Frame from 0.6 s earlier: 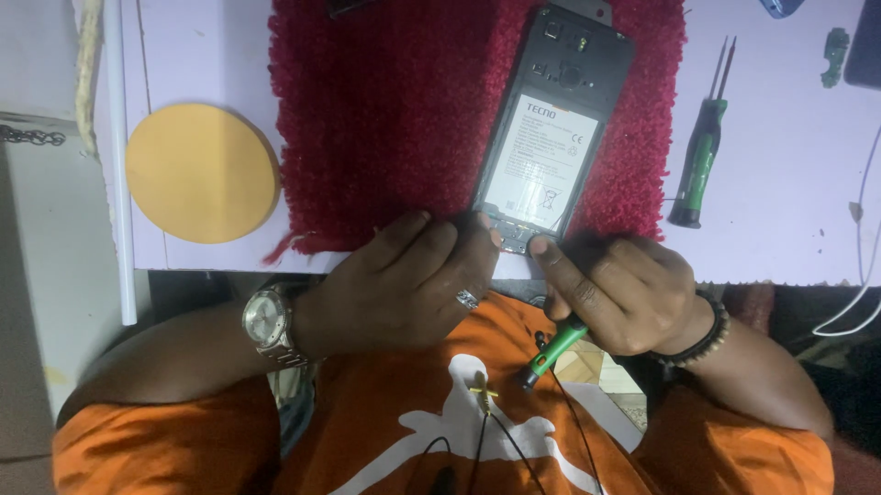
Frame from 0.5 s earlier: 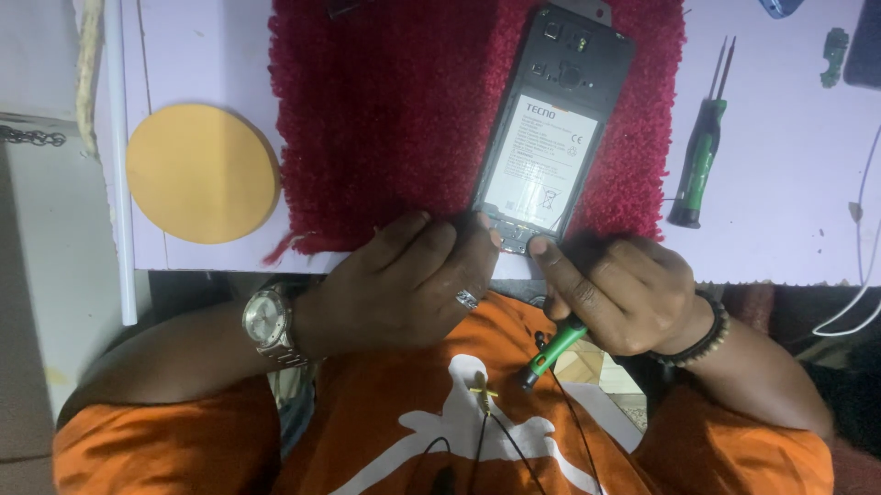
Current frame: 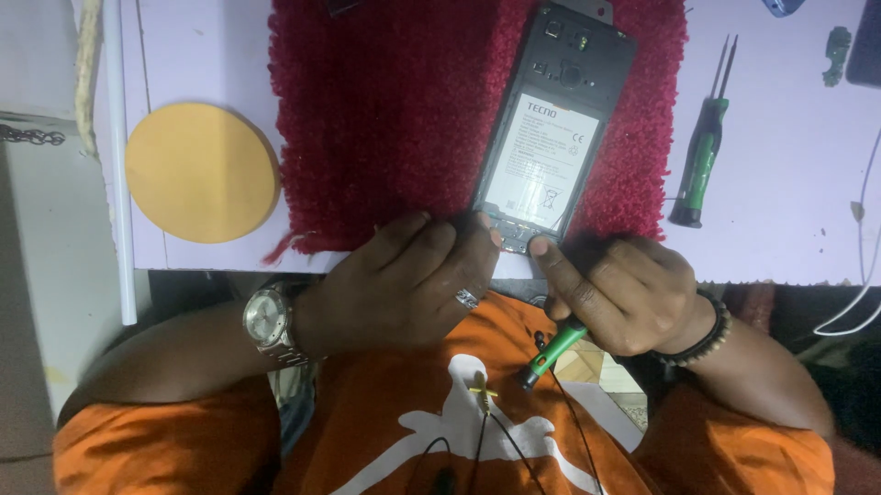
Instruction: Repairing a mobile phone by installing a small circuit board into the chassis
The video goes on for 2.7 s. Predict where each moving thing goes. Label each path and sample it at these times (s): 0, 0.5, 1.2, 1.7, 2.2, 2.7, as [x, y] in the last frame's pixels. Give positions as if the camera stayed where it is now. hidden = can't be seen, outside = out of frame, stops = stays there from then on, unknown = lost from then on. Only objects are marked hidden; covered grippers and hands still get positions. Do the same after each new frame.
green and black screwdriver: [555, 349] [554, 348] [555, 351] [576, 352] [553, 343] [556, 346]

